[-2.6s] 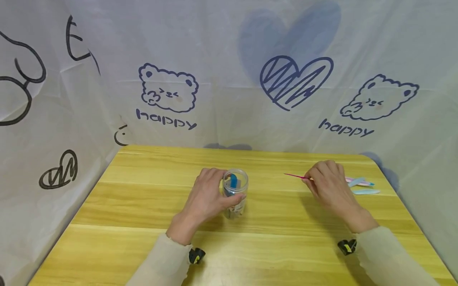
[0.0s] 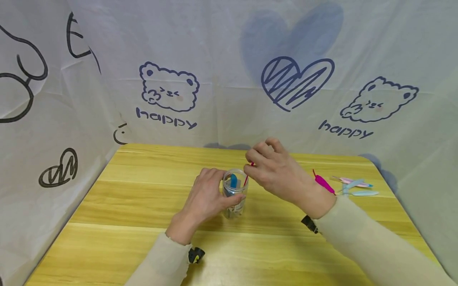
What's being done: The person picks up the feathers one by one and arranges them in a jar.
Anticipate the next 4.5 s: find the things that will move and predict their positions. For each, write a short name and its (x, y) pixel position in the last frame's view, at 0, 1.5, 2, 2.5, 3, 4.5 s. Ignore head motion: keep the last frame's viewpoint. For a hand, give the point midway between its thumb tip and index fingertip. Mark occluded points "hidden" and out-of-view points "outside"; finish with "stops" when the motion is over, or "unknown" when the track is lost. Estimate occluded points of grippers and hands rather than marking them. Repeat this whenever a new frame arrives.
magenta feather: (318, 180) (318, 180) (318, 180) (318, 180) (318, 180) (304, 189)
right hand: (250, 165) (263, 166) (288, 169) (313, 172) (327, 176) (303, 191)

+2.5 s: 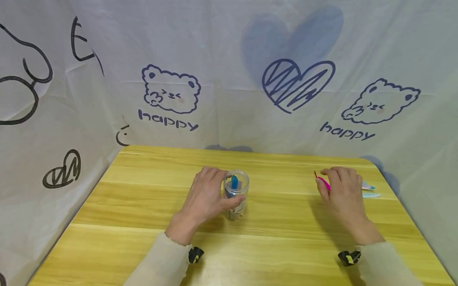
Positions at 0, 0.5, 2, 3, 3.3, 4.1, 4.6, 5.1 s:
magenta feather: (318, 179) (318, 179) (305, 190) (304, 190) (303, 190) (302, 188) (304, 187) (301, 184)
right hand: (314, 174) (329, 177) (305, 192) (299, 186) (298, 187) (298, 185) (298, 186) (297, 182)

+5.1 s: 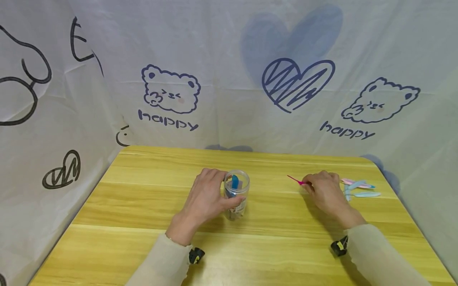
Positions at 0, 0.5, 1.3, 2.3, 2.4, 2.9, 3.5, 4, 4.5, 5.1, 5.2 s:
magenta feather: (302, 183) (299, 179) (286, 167) (250, 168) (249, 171) (244, 181) hidden hidden hidden hidden hidden
right hand: (298, 182) (295, 178) (285, 165) (254, 159) (252, 161) (249, 168) (247, 167) (264, 160) (300, 162) (334, 177) (337, 179)

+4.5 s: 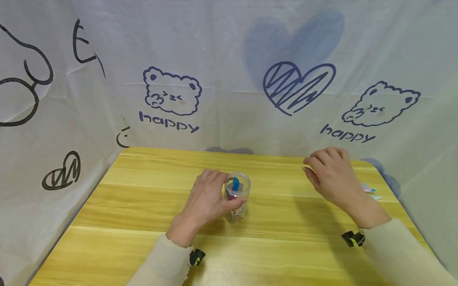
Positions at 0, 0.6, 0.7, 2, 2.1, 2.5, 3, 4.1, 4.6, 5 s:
magenta feather: (327, 187) (327, 187) (327, 187) (327, 187) (327, 187) (330, 189) (328, 188) (325, 187) (321, 178) (317, 173)
right hand: (300, 164) (334, 180) (337, 182) (331, 191) (330, 191) (327, 194) (325, 195) (324, 194) (315, 181) (310, 178)

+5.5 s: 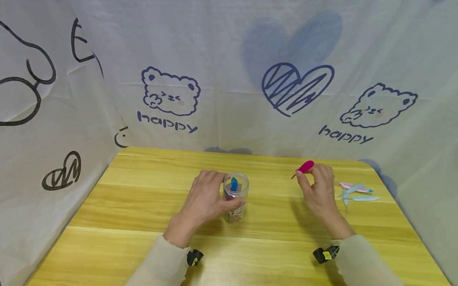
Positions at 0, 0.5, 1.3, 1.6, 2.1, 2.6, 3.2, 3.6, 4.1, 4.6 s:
magenta feather: (304, 168) (287, 161) (248, 176) (239, 180) hidden hidden hidden hidden hidden hidden
light pink feather: (352, 188) (352, 188) (352, 188) (352, 188) (352, 188) (352, 188) (352, 188) (352, 188) (352, 188) (340, 189)
light blue feather: (353, 189) (353, 189) (353, 189) (353, 189) (353, 189) (353, 189) (353, 189) (353, 189) (353, 189) (342, 191)
light blue feather: (346, 199) (346, 199) (346, 199) (346, 199) (346, 199) (346, 199) (346, 199) (346, 199) (346, 199) (332, 200)
light blue feather: (364, 199) (364, 199) (364, 199) (364, 199) (364, 199) (364, 199) (364, 199) (364, 199) (368, 201) (351, 197)
turquoise feather: (370, 191) (370, 191) (370, 191) (370, 191) (370, 191) (370, 191) (370, 191) (370, 191) (370, 191) (358, 193)
right hand: (294, 171) (274, 165) (244, 178) (242, 180) (246, 177) (289, 175) (333, 190) (336, 196) (335, 197) (322, 197)

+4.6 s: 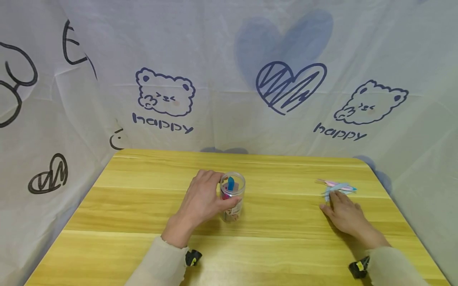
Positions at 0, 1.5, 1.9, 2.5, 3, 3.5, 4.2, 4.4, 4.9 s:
light pink feather: (336, 185) (313, 182) stops
light blue feather: (337, 188) (319, 181) (317, 181) (317, 184) (315, 187) (313, 188) (309, 181) (308, 178) (304, 172)
light blue feather: (328, 196) (311, 195) stops
right hand: (319, 195) (313, 183) (311, 179) (315, 178) (311, 182) (310, 182) (309, 178) (308, 175) (302, 173)

